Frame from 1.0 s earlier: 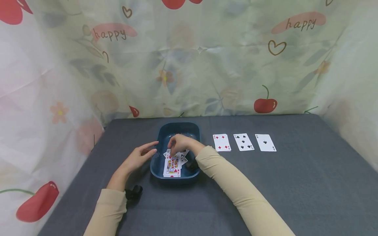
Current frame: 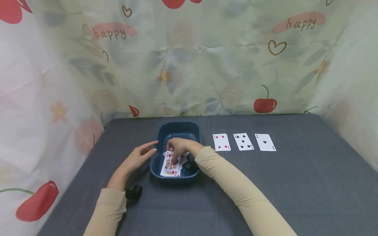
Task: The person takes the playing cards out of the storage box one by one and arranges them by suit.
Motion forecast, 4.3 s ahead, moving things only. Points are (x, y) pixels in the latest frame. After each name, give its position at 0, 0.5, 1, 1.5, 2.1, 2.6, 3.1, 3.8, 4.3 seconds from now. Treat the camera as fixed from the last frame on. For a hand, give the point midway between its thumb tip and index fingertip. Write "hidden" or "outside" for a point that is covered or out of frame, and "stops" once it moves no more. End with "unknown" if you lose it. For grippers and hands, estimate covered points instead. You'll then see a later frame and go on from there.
king of hearts card: (172, 164) (168, 157) (177, 148) (194, 141) (213, 144) (224, 155) (225, 162) stops
right hand: (171, 156) (168, 146) (174, 137) (191, 131) (210, 134) (220, 145) (221, 152) (217, 146) (200, 140)

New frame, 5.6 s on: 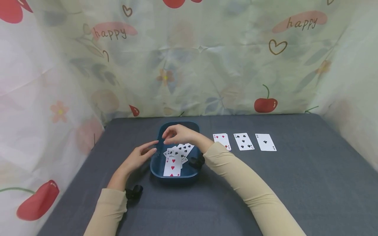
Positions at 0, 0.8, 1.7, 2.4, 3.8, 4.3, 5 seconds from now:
three of hearts card: (173, 165) (173, 165) (175, 165) (175, 164) (207, 144) (222, 149) (225, 160)
right hand: (165, 140) (169, 153) (170, 159) (171, 159) (202, 132) (216, 138) (220, 149)

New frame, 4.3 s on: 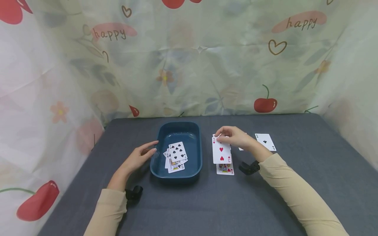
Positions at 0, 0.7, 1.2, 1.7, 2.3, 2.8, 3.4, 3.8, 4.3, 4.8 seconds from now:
three of hearts card: (221, 150) (225, 161) (224, 162) (225, 165) stops
right hand: (216, 138) (220, 149) (220, 151) (220, 152) (215, 144) (202, 138) (183, 134) (172, 134) (166, 138) (171, 142)

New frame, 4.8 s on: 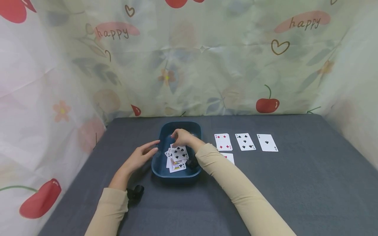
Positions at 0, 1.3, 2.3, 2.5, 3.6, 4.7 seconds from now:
eight of spades card: (180, 152) (178, 155) (185, 143) (190, 142) (230, 139) (246, 139)
right hand: (172, 142) (177, 147) (182, 134) (186, 132) (227, 130) (242, 132)

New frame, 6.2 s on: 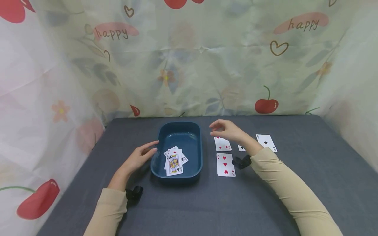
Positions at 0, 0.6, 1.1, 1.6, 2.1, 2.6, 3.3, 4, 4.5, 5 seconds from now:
king of clubs card: (174, 164) (174, 164) (174, 164) (174, 164) (175, 164) (174, 164) (171, 158) (177, 146) (203, 142) (227, 140)
right hand: (210, 131) (186, 134) (168, 138) (169, 144) (171, 154) (172, 156) (170, 149) (176, 136) (197, 130) (220, 129)

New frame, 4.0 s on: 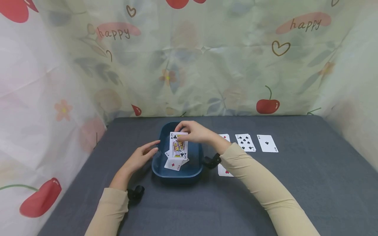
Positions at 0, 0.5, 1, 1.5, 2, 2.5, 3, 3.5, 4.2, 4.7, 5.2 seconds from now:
king of clubs card: (178, 146) (204, 141) (228, 140) (250, 140) (266, 140) (270, 141) (270, 141) (269, 142) (266, 143) stops
right hand: (177, 135) (198, 130) (221, 129) (245, 128) (261, 129) (265, 131) (263, 133) (263, 134) (245, 127) (216, 130) (194, 133)

